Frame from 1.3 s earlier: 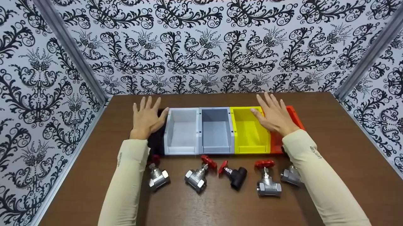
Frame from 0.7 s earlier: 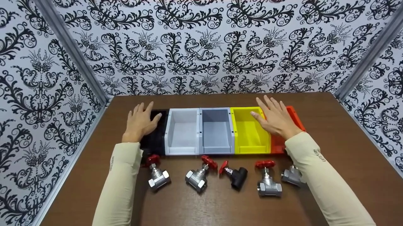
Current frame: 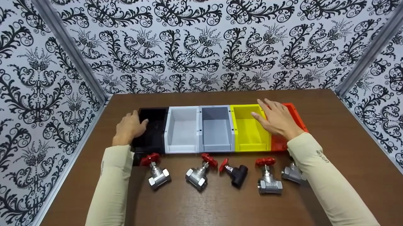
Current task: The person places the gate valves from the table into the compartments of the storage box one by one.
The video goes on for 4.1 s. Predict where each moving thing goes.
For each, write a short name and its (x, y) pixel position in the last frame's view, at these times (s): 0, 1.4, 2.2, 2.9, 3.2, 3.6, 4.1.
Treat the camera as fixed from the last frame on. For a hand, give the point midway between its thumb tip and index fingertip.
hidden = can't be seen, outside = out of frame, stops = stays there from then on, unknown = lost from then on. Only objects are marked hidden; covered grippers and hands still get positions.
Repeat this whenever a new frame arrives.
left hand: (143, 117) (135, 129) stops
right hand: (257, 108) (262, 124) (270, 131) (287, 138) (294, 142) (300, 146) (303, 151)

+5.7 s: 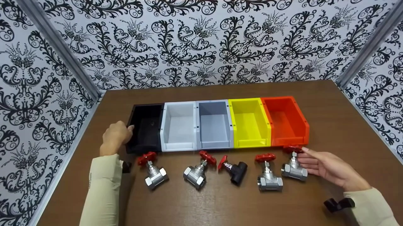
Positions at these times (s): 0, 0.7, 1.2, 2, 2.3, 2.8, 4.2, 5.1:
silver gate valve with red handwheel: (294, 164) (294, 163) (294, 164) (295, 165) (297, 164) (300, 162) (301, 144) (300, 134)
right hand: (303, 154) (292, 158) (292, 160) (291, 159) (291, 158) (293, 154) (300, 140) (298, 129)

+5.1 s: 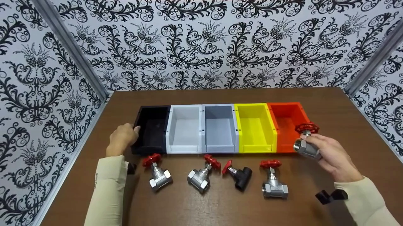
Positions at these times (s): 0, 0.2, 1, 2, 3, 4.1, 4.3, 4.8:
silver gate valve with red handwheel: (307, 141) (307, 138) (301, 128) (292, 125) (288, 127) (285, 128) stops
right hand: (305, 136) (305, 133) (297, 124) (289, 121) (285, 123) (282, 126) stops

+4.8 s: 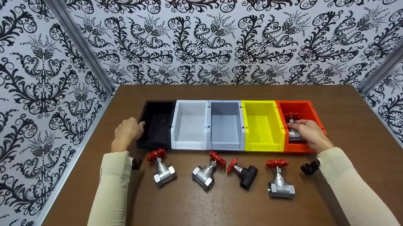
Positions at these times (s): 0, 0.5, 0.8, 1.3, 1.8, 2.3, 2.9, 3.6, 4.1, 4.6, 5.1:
right hand: (289, 125) (290, 124) (290, 123) (291, 123) (292, 122) (293, 122) (296, 122) (294, 126) (295, 132) (292, 148) (292, 156)

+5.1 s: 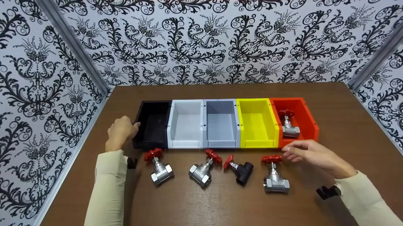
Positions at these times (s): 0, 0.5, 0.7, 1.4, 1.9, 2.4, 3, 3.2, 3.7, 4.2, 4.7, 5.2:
silver gate valve with red handwheel: (275, 175) (275, 175) (275, 175) (275, 175) (275, 175) (275, 175) (275, 175) (275, 175) (275, 175) (273, 169) (273, 166) (273, 164)
right hand: (286, 152) (283, 158) (282, 160) (281, 161) (283, 161) (275, 169) (271, 171) (271, 171) (271, 172) (268, 164) (267, 159) (266, 158)

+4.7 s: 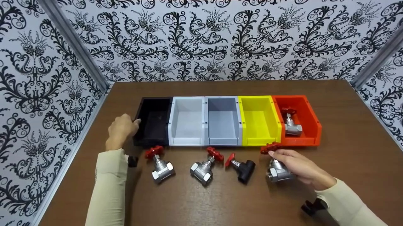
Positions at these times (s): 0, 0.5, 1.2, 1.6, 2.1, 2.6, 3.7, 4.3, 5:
silver gate valve with red handwheel: (275, 164) (275, 163) (274, 156) (273, 153) (272, 148) (272, 141) (267, 130) (264, 123) (260, 121)
right hand: (269, 157) (268, 156) (268, 149) (268, 147) (268, 142) (267, 134) (263, 122) (260, 115) (257, 112)

